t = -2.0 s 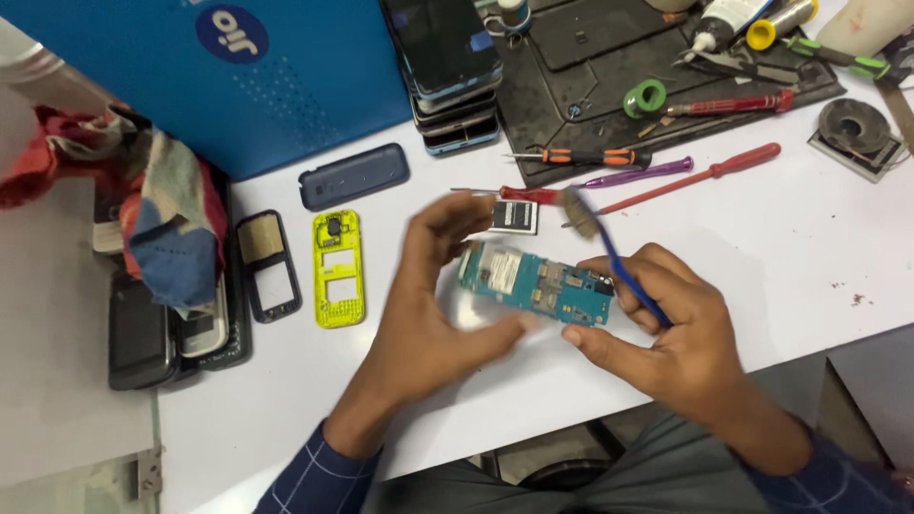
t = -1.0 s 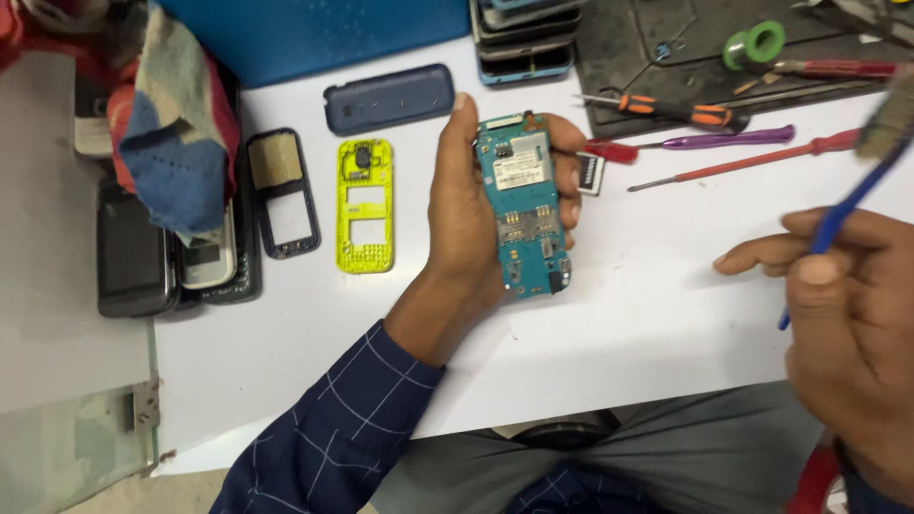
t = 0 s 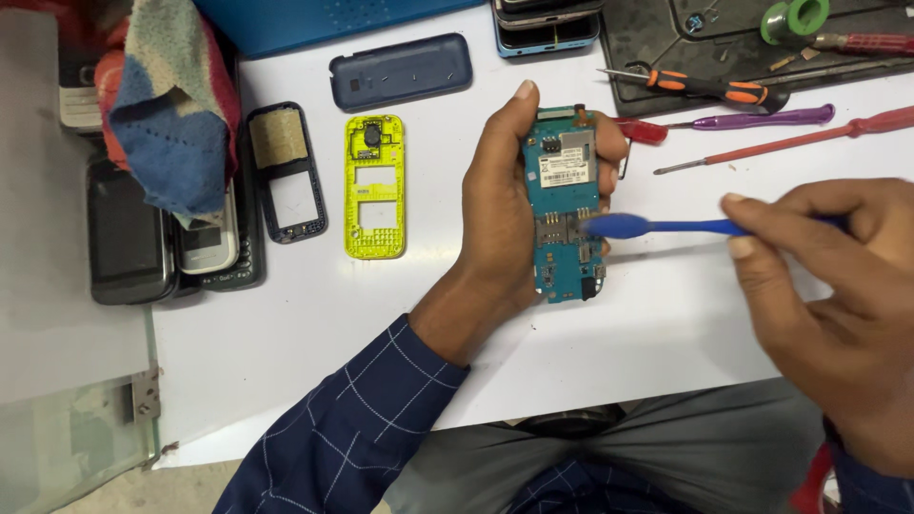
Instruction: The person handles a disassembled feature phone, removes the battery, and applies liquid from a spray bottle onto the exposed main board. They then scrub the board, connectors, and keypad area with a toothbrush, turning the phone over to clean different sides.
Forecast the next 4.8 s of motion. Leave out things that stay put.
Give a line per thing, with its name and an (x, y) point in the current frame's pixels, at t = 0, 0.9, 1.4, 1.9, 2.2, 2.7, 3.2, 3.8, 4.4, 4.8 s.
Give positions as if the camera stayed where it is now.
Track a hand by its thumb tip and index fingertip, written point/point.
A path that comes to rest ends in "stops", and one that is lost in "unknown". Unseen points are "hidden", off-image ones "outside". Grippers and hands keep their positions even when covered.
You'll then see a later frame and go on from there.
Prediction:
teal phone circuit board: (566, 204) (565, 215) (561, 213) (552, 210) (555, 210) (548, 204) (544, 205) (553, 212) stops
blue toothbrush: (707, 226) (694, 224) (664, 266) (645, 241) (643, 241) (649, 251) (655, 260) (675, 242) (676, 258) (676, 249)
left hand: (521, 90)/(614, 150) (524, 98)/(616, 161) (518, 99)/(609, 153) (503, 99)/(594, 144) (505, 100)/(597, 146) (493, 97)/(587, 142) (491, 99)/(587, 140) (504, 100)/(599, 152) (497, 102)/(592, 146) (496, 100)/(590, 145)
right hand: (724, 234)/(728, 206) (721, 230)/(719, 200) (676, 269)/(670, 238) (674, 256)/(676, 222) (673, 256)/(675, 223) (676, 255)/(676, 225) (675, 261)/(676, 236) (690, 250)/(690, 223) (693, 258)/(694, 230) (703, 251)/(704, 225)

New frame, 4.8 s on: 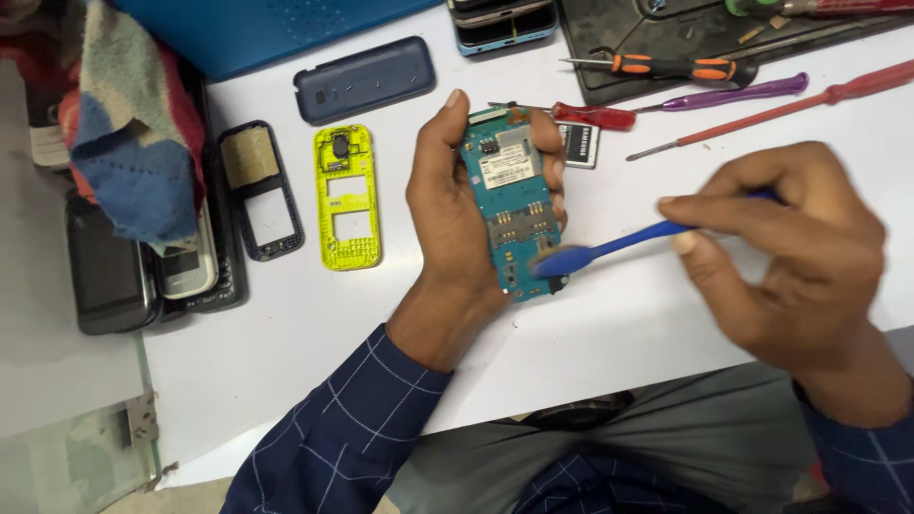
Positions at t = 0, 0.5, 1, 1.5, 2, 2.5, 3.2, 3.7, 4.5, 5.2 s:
teal phone circuit board: (514, 203) (515, 205) (520, 208) (524, 214) (529, 216) (536, 225) (556, 219) (558, 221) (513, 226) (521, 227)
blue toothbrush: (650, 231) (638, 239) (613, 222) (617, 209) (634, 206) (633, 200) (697, 183) (707, 161) (713, 170) (719, 171)
left hand: (449, 96)/(548, 134) (453, 99)/(550, 139) (462, 104)/(557, 139) (467, 105)/(562, 148) (475, 110)/(572, 149) (485, 113)/(585, 155) (489, 114)/(628, 142) (502, 112)/(620, 154) (525, 255)/(494, 183) (530, 256)/(517, 174)
right hand: (677, 231)/(674, 204) (658, 243)/(653, 215) (646, 226)/(643, 199) (656, 212)/(654, 184) (672, 211)/(669, 182) (674, 211)/(671, 178) (724, 190)/(730, 159) (733, 175)/(749, 144) (733, 189)/(747, 164) (754, 191)/(761, 162)

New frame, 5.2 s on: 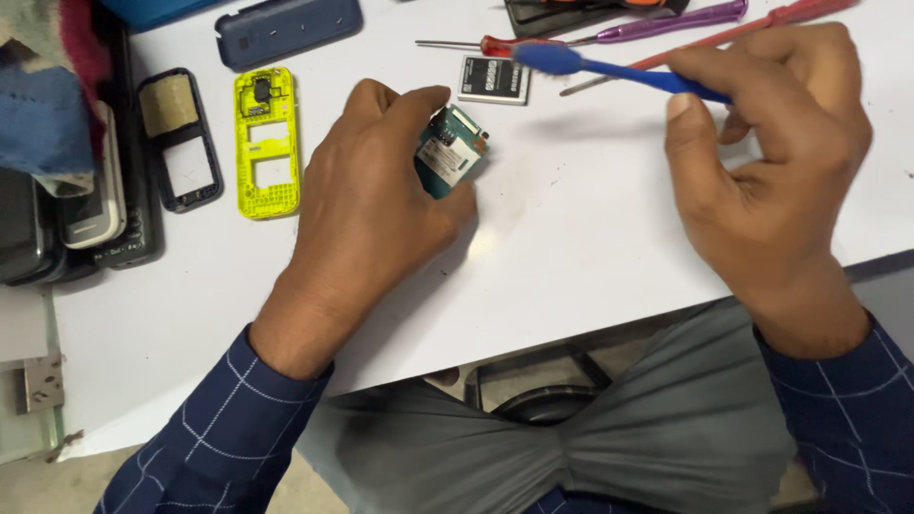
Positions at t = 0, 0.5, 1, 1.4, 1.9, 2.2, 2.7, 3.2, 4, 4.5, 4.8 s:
blue toothbrush: (643, 77) (734, 108) (592, 203) (575, 211) (542, 189) (578, 224) (528, 178) (579, 227) (572, 221) (519, 168) (548, 202)
left hand: (455, 191)/(432, 94) (452, 189)/(418, 122) (448, 179)/(418, 132) (455, 182)/(425, 143) stops
right hand: (681, 95)/(684, 60) (686, 167)/(729, 140) (627, 249)/(616, 201) (616, 263)/(595, 217) (581, 241)/(560, 199) (611, 275)/(592, 228) (563, 225)/(545, 186) (612, 283)/(592, 231) (606, 276)/(586, 226) (557, 218)/(537, 181) (583, 256)/(563, 212)

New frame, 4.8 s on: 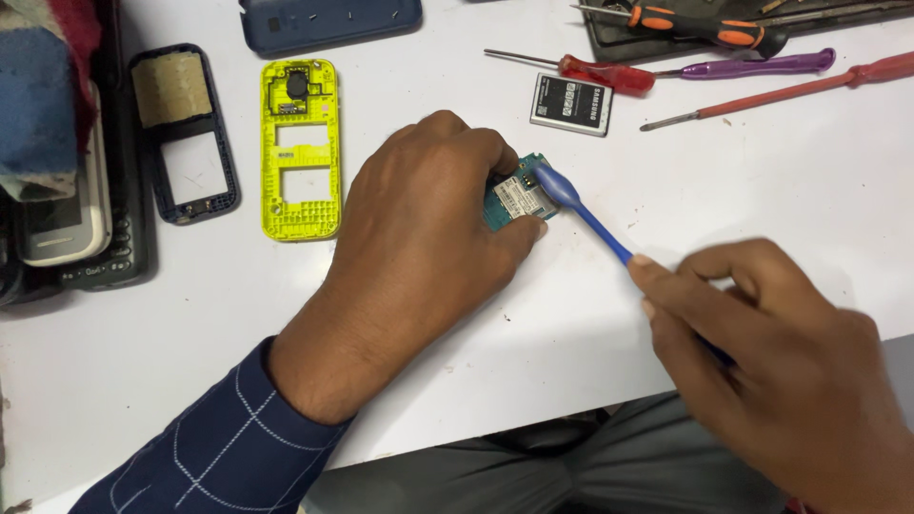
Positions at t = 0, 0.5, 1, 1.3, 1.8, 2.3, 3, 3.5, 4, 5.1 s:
teal phone circuit board: (507, 201) (502, 220) (501, 216) stops
blue toothbrush: (623, 253) (717, 230) (682, 184) (659, 188) (573, 214) (590, 205) (608, 202) (602, 215) (627, 270) (580, 297)
left hand: (529, 227)/(498, 181) (489, 195)/(472, 156) (457, 223)/(466, 179) (444, 220)/(464, 195) (442, 216)/(465, 194) (449, 211)/(471, 186) (442, 202)/(471, 185) (444, 207)/(470, 188) (439, 208)/(461, 184) (441, 204)/(437, 146)
right hand: (661, 317)/(641, 266) (757, 267)/(754, 217) (737, 188)/(718, 169) (701, 190)/(683, 168) (640, 219)/(597, 192) (667, 214)/(617, 183) (660, 208)/(618, 184) (675, 225)/(628, 199) (702, 320)/(667, 276) (620, 360)/(599, 310)

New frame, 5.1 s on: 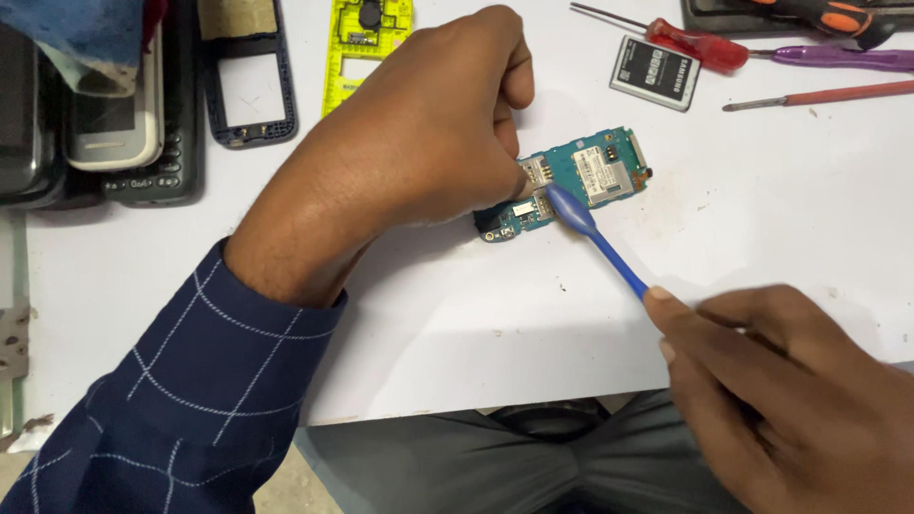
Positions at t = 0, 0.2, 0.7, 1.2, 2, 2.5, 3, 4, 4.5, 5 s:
teal phone circuit board: (561, 183) (561, 185) (563, 184) (560, 187) (562, 187) (564, 187) (563, 187) (563, 187) (563, 185) (576, 168)
blue toothbrush: (633, 280) (612, 227) (635, 294) (603, 228) (607, 239) (608, 243) (624, 292) (628, 285) (715, 252) (697, 259)
left hand: (502, 166)/(509, 102) (501, 169)/(507, 102) (498, 173)/(507, 102) (500, 174)/(505, 108) (503, 175)/(507, 110) (501, 175)/(505, 108) (507, 178)/(507, 109) (505, 182)/(503, 115) (520, 182)/(515, 111) (599, 202)/(564, 152)
right hand: (668, 348)/(654, 294) (654, 308)/(632, 249) (670, 364)/(661, 327) (647, 310)/(626, 252) (647, 322)/(630, 266) (648, 326)/(634, 271) (660, 367)/(652, 314) (667, 373)/(662, 311) (740, 327)/(739, 273) (717, 333)/(715, 274)

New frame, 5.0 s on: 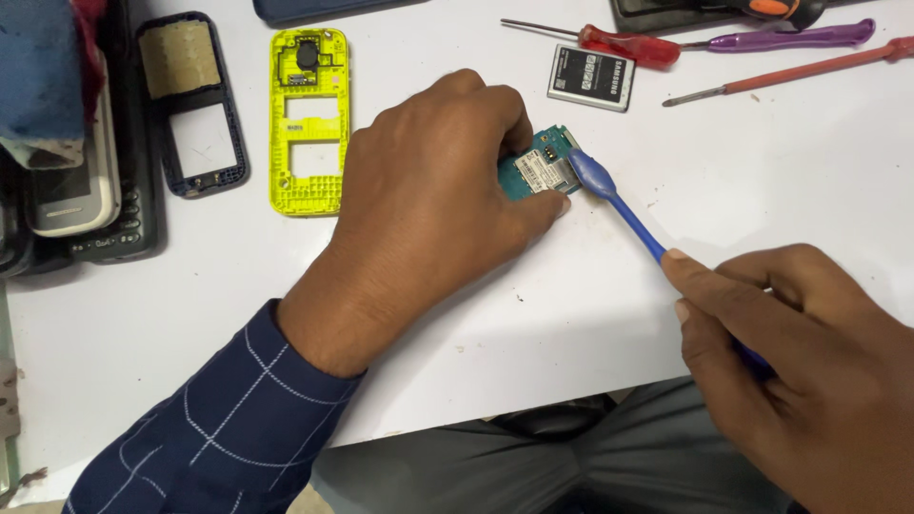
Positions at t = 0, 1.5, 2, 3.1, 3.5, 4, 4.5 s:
teal phone circuit board: (523, 174) (521, 175) (526, 179) (538, 189) (539, 185) (560, 183) (559, 173)
blue toothbrush: (656, 248) (619, 210) (712, 251) (664, 205) (671, 230) (694, 103) (703, 102)
left hand: (549, 204)/(508, 160) (549, 204)/(509, 165) (545, 202)/(508, 160) (561, 218)/(536, 146) (564, 216)/(536, 144) (581, 214)/(566, 137) (588, 205)/(556, 127)
right hand: (682, 319)/(674, 262) (653, 277)/(639, 229) (734, 323)/(740, 273) (685, 258)/(690, 203) (703, 287)/(703, 233) (662, 185)/(632, 200) (663, 183)/(633, 193)

